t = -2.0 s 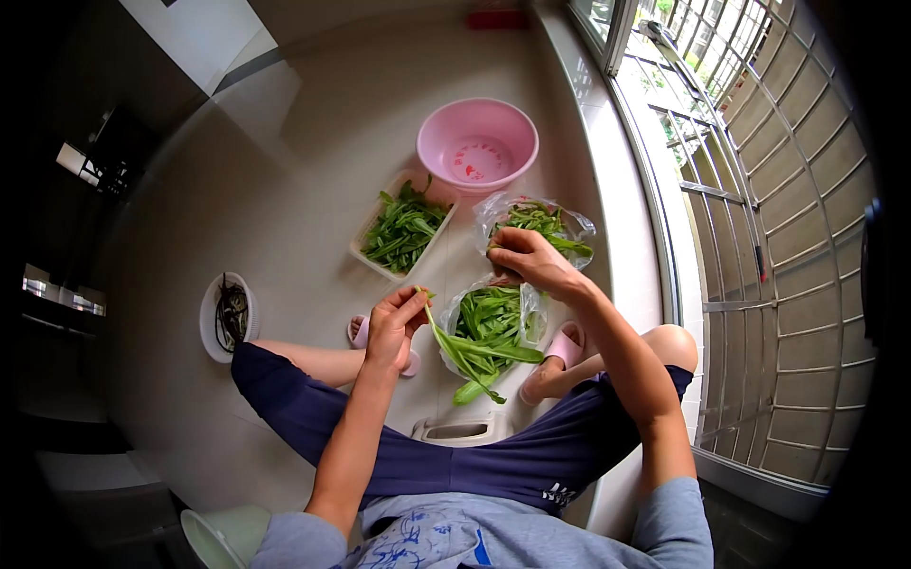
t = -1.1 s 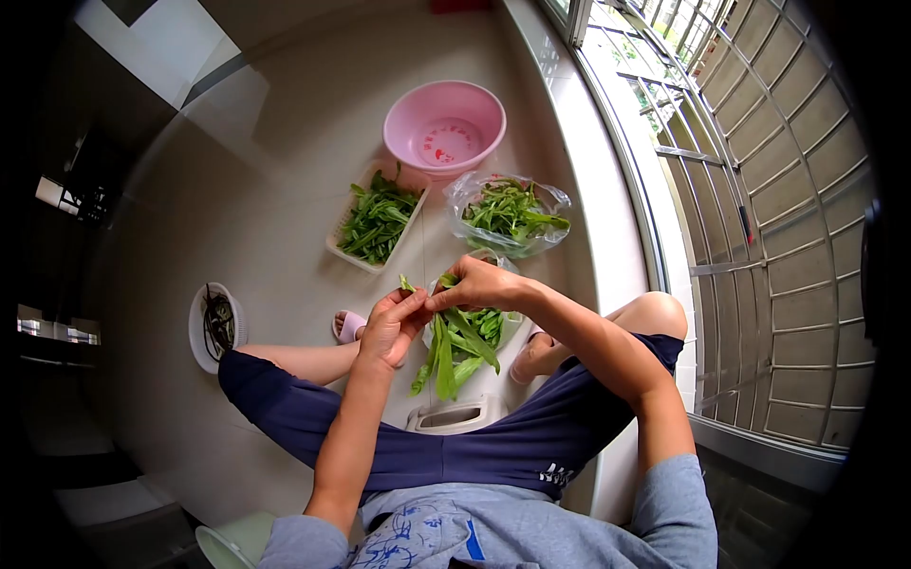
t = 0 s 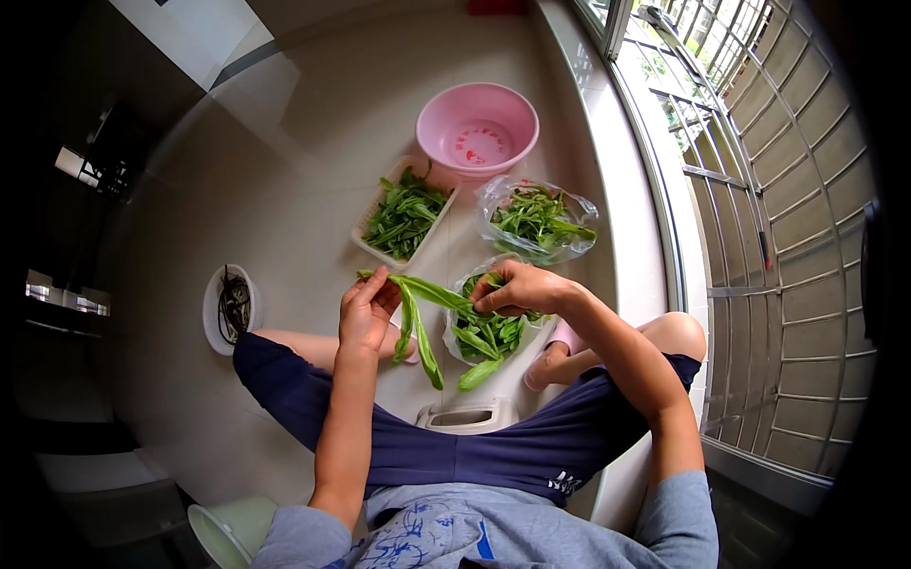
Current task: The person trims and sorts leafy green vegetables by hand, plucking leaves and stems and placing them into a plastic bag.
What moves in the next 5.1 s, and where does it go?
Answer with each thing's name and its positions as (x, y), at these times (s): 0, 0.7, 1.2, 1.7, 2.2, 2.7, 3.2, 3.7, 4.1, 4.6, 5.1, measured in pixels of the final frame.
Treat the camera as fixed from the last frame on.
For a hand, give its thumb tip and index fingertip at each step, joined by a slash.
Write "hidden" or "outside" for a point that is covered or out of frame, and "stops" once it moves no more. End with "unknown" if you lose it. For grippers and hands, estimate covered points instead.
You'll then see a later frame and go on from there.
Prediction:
leafy green stalk: (413, 294) (426, 279) (429, 278) (449, 287) (467, 309) (452, 311) (463, 307) (457, 326) (451, 319) (447, 305) (457, 313)
left hand: (380, 269)/(379, 274) (396, 269)/(397, 275) (393, 261)/(394, 267) (418, 269)/(421, 268) (446, 284)/(451, 284) (429, 273)/(431, 275) (444, 275)/(441, 280) (448, 292)/(452, 294) (434, 280)/(438, 284) (428, 279)/(427, 284) (448, 285)/(449, 289)
right hand: (478, 309)/(476, 309) (494, 255)/(495, 251) (533, 218)/(532, 214) (531, 202)/(528, 198) (464, 294)/(467, 296) (488, 239)/(490, 251) (457, 304)/(470, 289) (460, 300)/(464, 312) (466, 272)/(464, 284) (449, 296)/(455, 294) (452, 313)/(451, 312)

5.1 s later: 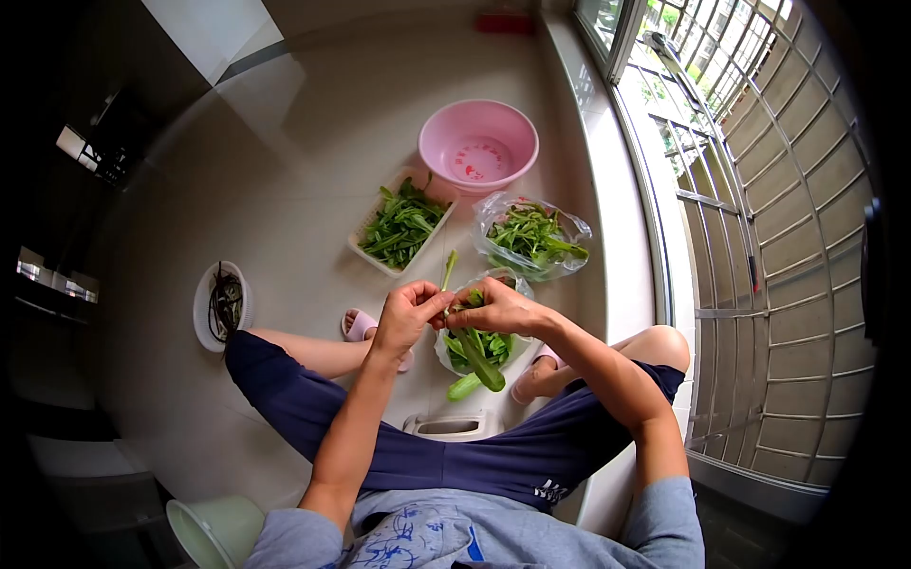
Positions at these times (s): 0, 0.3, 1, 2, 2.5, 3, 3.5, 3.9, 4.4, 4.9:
leafy green stalk: (454, 321) (455, 321) (451, 318) (315, 245) (301, 235) (423, 300) hidden hidden hidden hidden
left hand: (447, 294)/(447, 298) (446, 295)/(448, 298) (435, 285)/(437, 286) (318, 247)/(324, 253) (301, 243)/(306, 247) (421, 313)/(413, 307) (451, 354)/(454, 349) (441, 370)/(444, 364) (436, 362)/(437, 359) (435, 364)/(437, 356)
right hand: (450, 320)/(448, 320) (454, 314)/(453, 325) (450, 300)/(447, 311) (455, 227)/(451, 230) (382, 194)/(387, 191) (435, 283)/(432, 289) (547, 241)/(551, 245) (561, 296)/(556, 291) (565, 265)/(563, 263) (478, 333)/(478, 334)

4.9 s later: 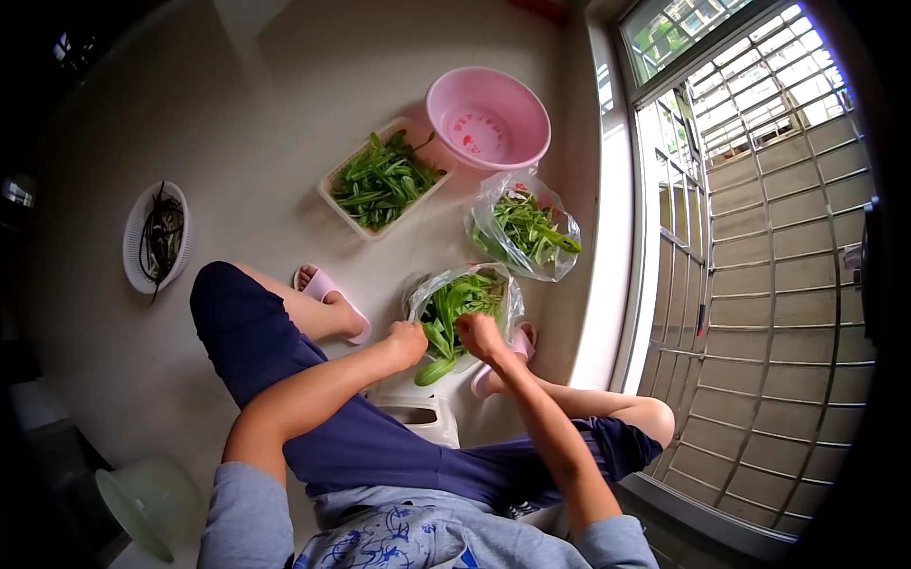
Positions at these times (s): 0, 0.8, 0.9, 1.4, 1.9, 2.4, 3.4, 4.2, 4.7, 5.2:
broad-leaved green stalk: (443, 360) (487, 308) (497, 305) (512, 316) (490, 299) (500, 288) (474, 296) (479, 300) (477, 316) (461, 313)
left hand: (410, 351)/(410, 342) (409, 342)/(409, 337) (408, 343)/(408, 335) (439, 324)/(463, 303) (479, 326)/(482, 316) (469, 297)/(482, 293) (478, 300)/(482, 305) (472, 289)/(479, 287) (494, 306)/(498, 312) (482, 317)/(488, 307)
right hand: (462, 326)/(460, 327) (487, 324)/(480, 327) (494, 320)/(485, 320) (505, 336)/(491, 327) (523, 329)/(505, 311) (517, 331)/(511, 305) (501, 300)/(499, 291) (513, 297)/(506, 293) (530, 308)/(522, 297) (497, 318)/(493, 303)

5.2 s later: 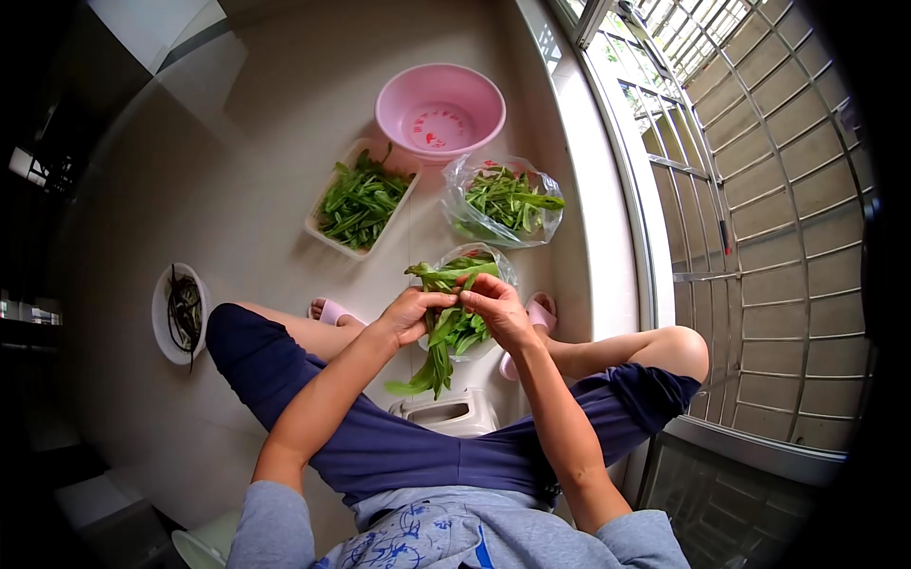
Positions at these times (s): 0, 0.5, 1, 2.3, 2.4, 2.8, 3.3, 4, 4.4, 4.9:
broad-leaved green stalk: (441, 299) (433, 298) (430, 275) (405, 294) (406, 293) (428, 292) (454, 290) (430, 270) (420, 257) (452, 270)
left hand: (453, 297)/(460, 285) (440, 285)/(439, 284) (419, 263)/(425, 262) (382, 252)/(392, 260) (385, 252)/(393, 260) (419, 257)/(424, 258) (442, 249)/(449, 254) (416, 236)/(416, 238) (398, 230)/(403, 232) (440, 247)/(445, 243)
right hand: (466, 294)/(460, 280) (489, 264)/(487, 252) (479, 263)/(478, 269) (374, 179)/(379, 177) (384, 226)/(388, 222) (440, 282)/(437, 277) (454, 283)/(460, 289) (478, 309)/(477, 316) (514, 246)/(513, 231) (461, 266)/(465, 259)

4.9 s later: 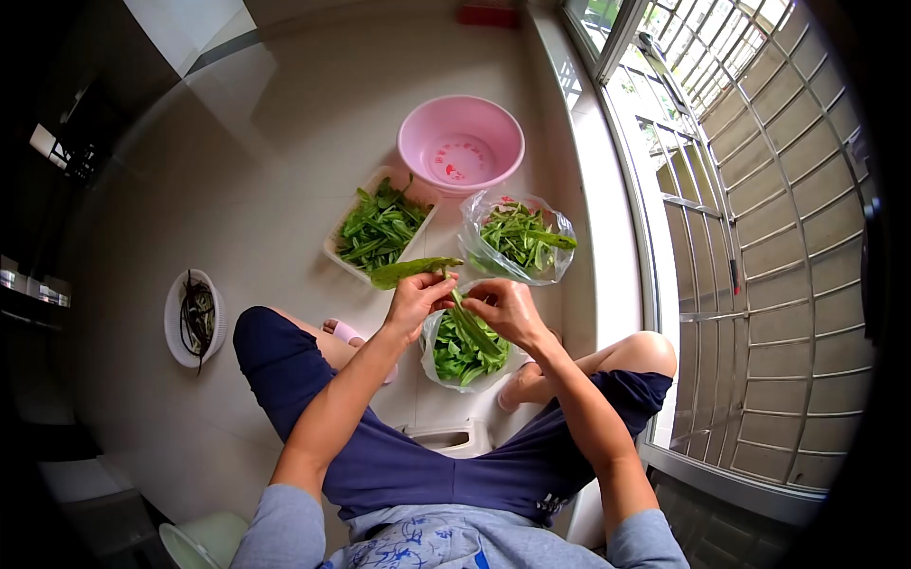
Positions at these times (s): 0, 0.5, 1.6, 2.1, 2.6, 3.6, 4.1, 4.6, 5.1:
broad-leaved green stalk: (461, 306) (486, 314) (473, 314) (475, 318) (426, 335) (487, 331) (581, 310) (532, 322) (455, 347)
left hand: (451, 283)/(456, 279) (449, 285)/(456, 283) (468, 300)/(469, 304) (461, 296)/(464, 299) (412, 306)/(418, 302) (475, 301)/(474, 295) (528, 245)/(529, 247) (513, 272)/(516, 277) (453, 301)/(458, 294)
right hand: (470, 303)/(475, 297) (496, 277)/(493, 280) (491, 290)/(486, 292) (495, 293)/(486, 287) (440, 219)/(436, 213) (481, 296)/(482, 293) (617, 260)/(608, 260) (557, 260)/(547, 264) (472, 278)/(463, 275)

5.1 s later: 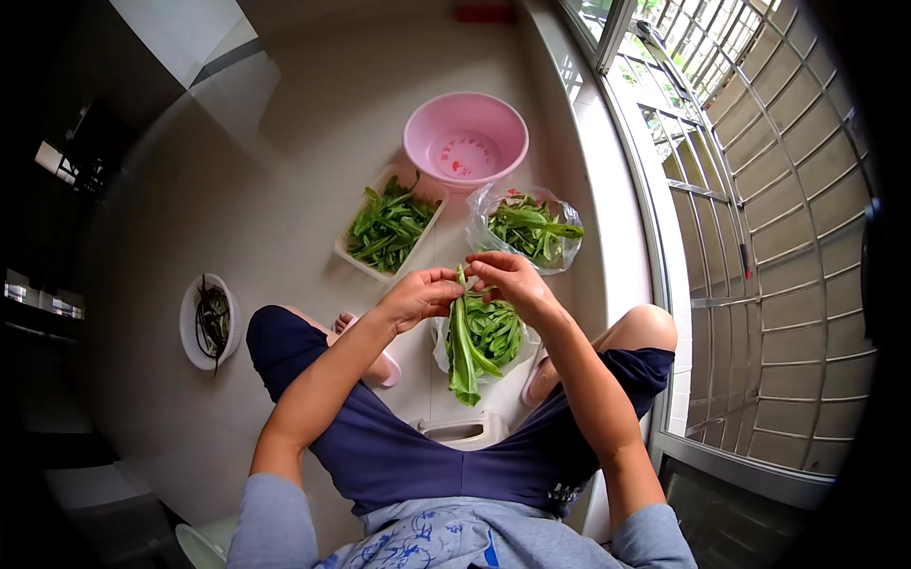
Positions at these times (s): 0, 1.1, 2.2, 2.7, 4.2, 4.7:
broad-leaved green stalk: (463, 333) (441, 268) (440, 266) (442, 264) (449, 252) (453, 253)
left hand: (460, 288)/(465, 282) (418, 233)/(414, 230) (418, 238)/(416, 239) (412, 234)/(408, 234) (439, 229)/(433, 224) (419, 226)/(418, 223)
right hand: (476, 264)/(469, 262) (474, 302)/(488, 289) (471, 297)/(466, 286) (467, 303)/(462, 302) (458, 276)/(461, 271) (537, 202)/(533, 193)

